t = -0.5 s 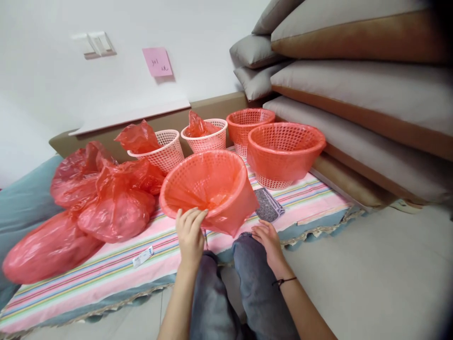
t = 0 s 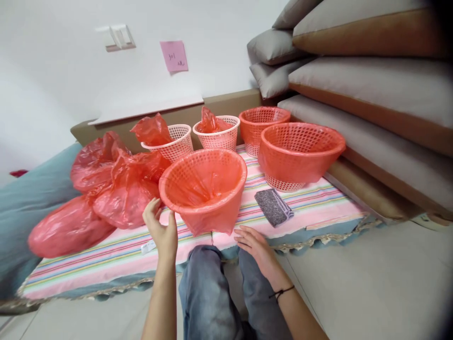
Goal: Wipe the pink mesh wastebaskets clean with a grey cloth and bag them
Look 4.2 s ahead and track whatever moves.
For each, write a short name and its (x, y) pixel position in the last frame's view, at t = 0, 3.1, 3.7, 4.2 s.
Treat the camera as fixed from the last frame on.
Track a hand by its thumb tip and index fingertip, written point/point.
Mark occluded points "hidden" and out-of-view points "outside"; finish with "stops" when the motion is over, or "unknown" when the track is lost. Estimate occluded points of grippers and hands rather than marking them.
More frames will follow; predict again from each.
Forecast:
red mesh wastebasket with red plastic liner: (205, 191) (211, 208) (212, 213) (211, 215)
left hand: (171, 211)/(159, 201) (187, 234)/(189, 229) (216, 265)/(214, 259) (208, 275)/(208, 265)
right hand: (244, 231)/(241, 228) (237, 236)/(246, 223) (248, 255)/(246, 244) (258, 257)/(253, 248)

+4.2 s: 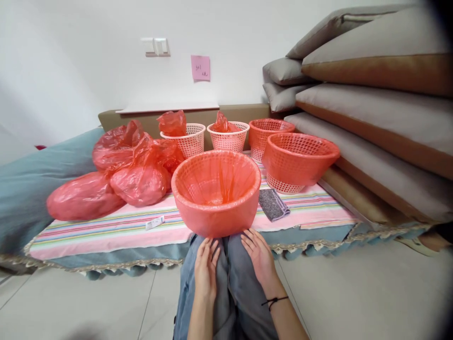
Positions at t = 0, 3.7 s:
red mesh wastebasket with red plastic liner: (217, 195) (215, 231)
left hand: (209, 242)/(209, 238) (232, 228)/(229, 201)

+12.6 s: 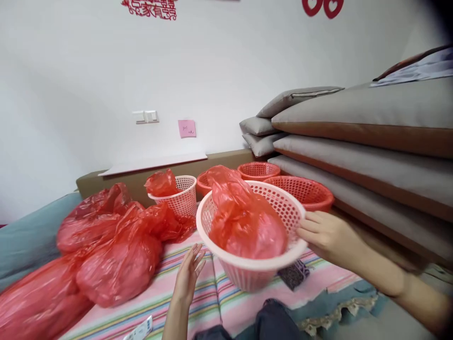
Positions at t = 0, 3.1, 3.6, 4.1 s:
pale pink mesh wastebasket: (251, 241) (219, 246) (227, 248) (227, 248)
left hand: (192, 248)/(198, 243) (215, 252)/(198, 240) unknown

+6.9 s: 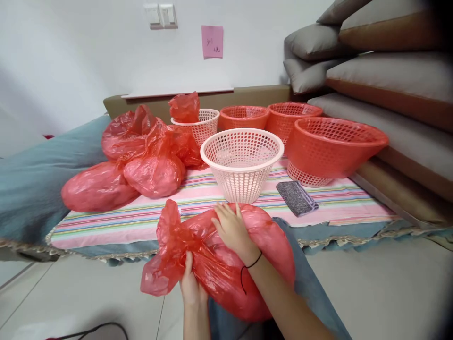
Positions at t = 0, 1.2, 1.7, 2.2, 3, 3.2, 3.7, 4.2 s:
filled red plastic bag: (234, 260) hidden (240, 263) (239, 265) (247, 262) stops

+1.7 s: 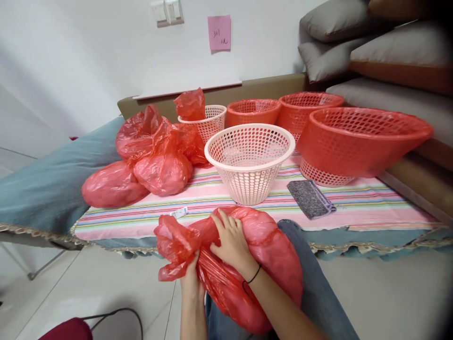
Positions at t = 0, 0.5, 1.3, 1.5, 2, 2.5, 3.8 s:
left hand: (198, 246)/(194, 241) (195, 242)/(192, 239) (125, 248)/(116, 254) (130, 273)/(133, 272) (214, 273)/(218, 257) (227, 282)/(226, 246) (227, 245)/(227, 246)
right hand: (214, 243)/(212, 215) (199, 261)/(208, 241) (208, 266)/(216, 265) (211, 264)/(216, 264) (218, 260)/(217, 260) (214, 250)/(209, 247) (237, 238)/(238, 218)

